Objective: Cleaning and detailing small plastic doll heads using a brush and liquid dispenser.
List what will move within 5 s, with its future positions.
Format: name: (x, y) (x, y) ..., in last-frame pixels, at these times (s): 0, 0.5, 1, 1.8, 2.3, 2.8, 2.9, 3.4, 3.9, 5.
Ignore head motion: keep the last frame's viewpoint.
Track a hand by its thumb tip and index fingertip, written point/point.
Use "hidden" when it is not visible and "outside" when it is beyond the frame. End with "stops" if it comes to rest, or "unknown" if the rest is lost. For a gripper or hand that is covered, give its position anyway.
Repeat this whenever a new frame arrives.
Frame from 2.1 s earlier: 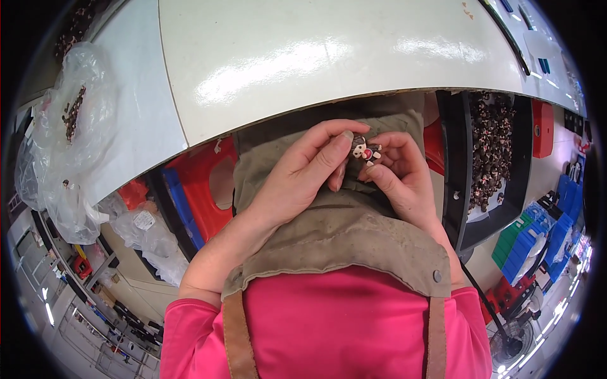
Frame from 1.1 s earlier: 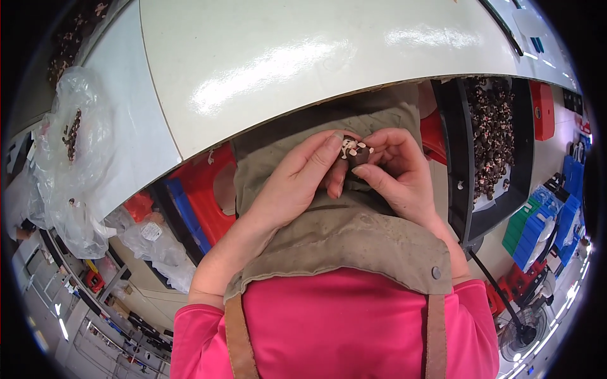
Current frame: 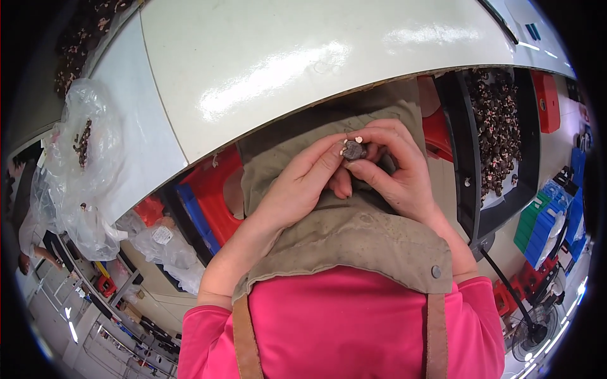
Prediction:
small brown-haired doll figurine: hidden hidden hidden (337, 187) (342, 195) (132, 241) (133, 232) (150, 229) (152, 224) (296, 195)
red plastic stool: hidden hidden hidden (211, 251) (211, 251) (266, 218) (265, 216) (273, 221) (302, 247) (227, 281)
left hand: (337, 148)/(356, 141) (309, 201)/(331, 152) (109, 18)/(104, 7) (353, 215)/(353, 180) (293, 202)/(307, 178) (289, 226)/(292, 219) (290, 223)/(293, 218) (287, 227)/(287, 222) (305, 245)/(308, 241) (272, 211)/(265, 188)
right hand: (356, 168)/(357, 140) (484, 112)/(490, 103) (478, 115)/(477, 104) (368, 214)/(374, 150) (333, 205)/(324, 170) (138, 248)/(125, 239) (141, 242)/(130, 231) (151, 243)/(141, 233) (156, 236)/(148, 224) (307, 202)/(292, 179)

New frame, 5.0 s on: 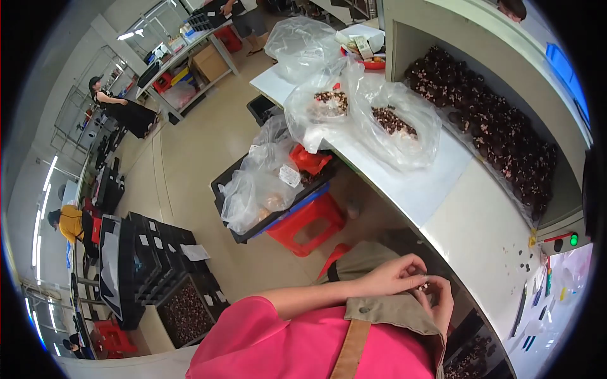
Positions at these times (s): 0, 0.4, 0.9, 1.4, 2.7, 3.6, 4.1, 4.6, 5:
small brown-haired doll figurine: (425, 286) (388, 260) (377, 260) (394, 261) (447, 289) (439, 287) (437, 285) (438, 297) (438, 294)
left hand: (423, 279)/(426, 271) (335, 253)/(336, 251) (226, 303)/(214, 301) (293, 285)/(284, 285) (447, 285)/(454, 282) (442, 281)/(450, 278) (440, 278)/(446, 275) (442, 284)/(449, 280) (440, 276)/(446, 272)
right hand: (413, 293)/(427, 281) (387, 269)/(394, 261) (380, 267)/(384, 260) (395, 269)/(398, 262) (435, 299)/(452, 293) (428, 300)/(442, 295) (428, 297)/(443, 293) (430, 303)/(442, 298) (427, 291)/(440, 288)

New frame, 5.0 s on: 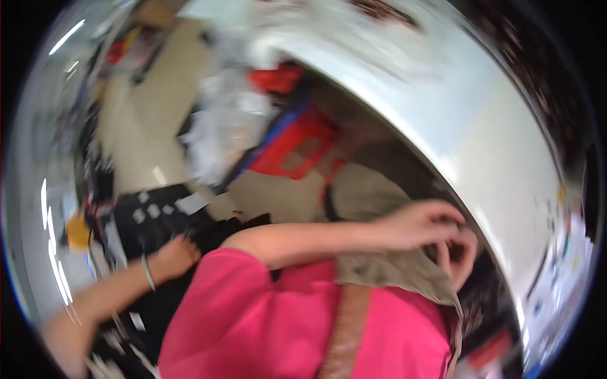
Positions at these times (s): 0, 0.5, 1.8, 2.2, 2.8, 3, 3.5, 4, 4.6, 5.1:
small brown-haired doll figurine: (448, 250) (449, 246) (439, 199) (438, 252) (435, 273) (440, 265) (445, 272) (440, 273) stops
black utility knife: (547, 275) (547, 275) (547, 275) (547, 275) (550, 274) (560, 282) (467, 300) (445, 286) (440, 284) (448, 290)
left hand: (452, 231)/(459, 221) (451, 238)/(459, 231) (439, 188)/(448, 184) (437, 236)/(446, 227) (428, 283)/(451, 255) (432, 283)/(455, 250) (437, 288)/(456, 262) (429, 289)/(452, 262) (425, 288)/(451, 262) (422, 290)/(452, 268)
right hand: (434, 241)/(451, 239) (438, 263)/(456, 257) (430, 216)/(448, 210) (453, 268)/(466, 261) (547, 277)/(555, 270) (551, 292)/(558, 285) (458, 304)/(461, 291) (437, 291)/(443, 282) (431, 287)/(441, 281) (448, 292)/(436, 288)

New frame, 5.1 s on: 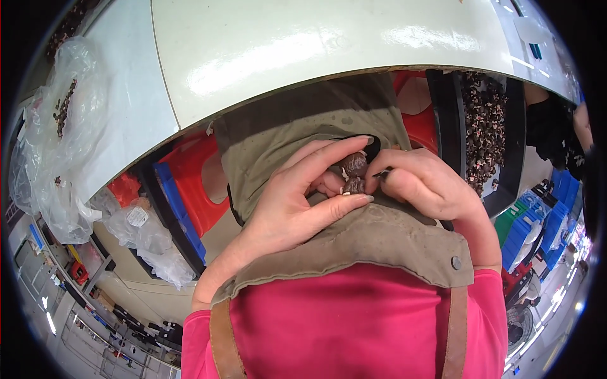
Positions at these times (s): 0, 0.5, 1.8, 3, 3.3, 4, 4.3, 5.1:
small brown-haired doll figurine: (354, 172) (354, 172) (358, 175) (355, 169) (355, 170) (359, 164) (331, 161) (319, 152)
black utility knife: (383, 174) (378, 175) hidden (386, 167) (383, 170) (386, 164) (384, 160) (381, 152)
left hand: (358, 204)/(363, 143) (356, 202)/(362, 142) (356, 201)/(370, 147) (356, 198)/(363, 142) (352, 197)/(363, 143) (356, 192)/(357, 135) (342, 188)/(331, 129) (332, 175)/(318, 121)
right hand: (383, 179)/(373, 181) (379, 180)/(372, 170) (384, 180)/(377, 172) (378, 180)/(378, 158) (380, 178)/(377, 163) (374, 175)/(373, 157) (362, 175)/(363, 160) (402, 156)/(407, 155)

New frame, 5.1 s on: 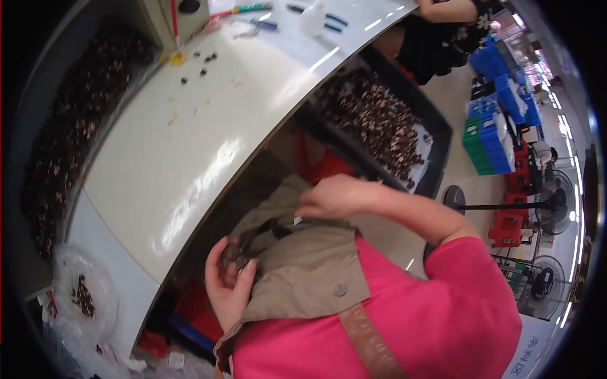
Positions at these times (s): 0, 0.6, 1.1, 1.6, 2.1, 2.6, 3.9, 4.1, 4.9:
small brown-haired doll figurine: (235, 259) (254, 261) stops
black utility knife: (301, 219) (270, 250) (274, 248) (276, 250) (275, 248) (277, 247) (273, 248) stops
left hand: (253, 267)/(223, 241) (269, 273)/(245, 243) (273, 273)/(246, 241) (272, 273)/(250, 241) (271, 272)/(249, 240) (271, 273)/(249, 243) stops
right hand: (298, 217)/(309, 210) (270, 261)/(266, 249) (274, 259)/(274, 246) (271, 261)/(282, 251) (272, 255)/(277, 245) (276, 256)/(278, 245) (273, 250)/(286, 241) (265, 248)/(289, 256) (271, 252)/(280, 243)

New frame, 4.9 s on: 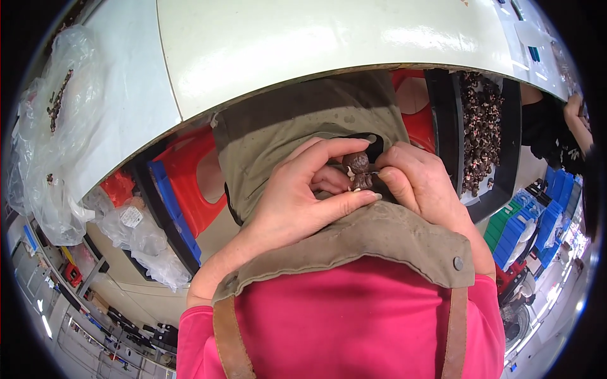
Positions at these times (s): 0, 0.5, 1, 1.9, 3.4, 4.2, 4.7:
black utility knife: (377, 171) (379, 171) (379, 175) (381, 171) (376, 176) (431, 137) (411, 150)
right hand: (378, 174)/(385, 170) (386, 163)/(385, 188) (385, 175)/(380, 172) (380, 178)/(379, 170) (379, 179)/(376, 169) (387, 165)/(408, 139) (411, 151)/(402, 150)

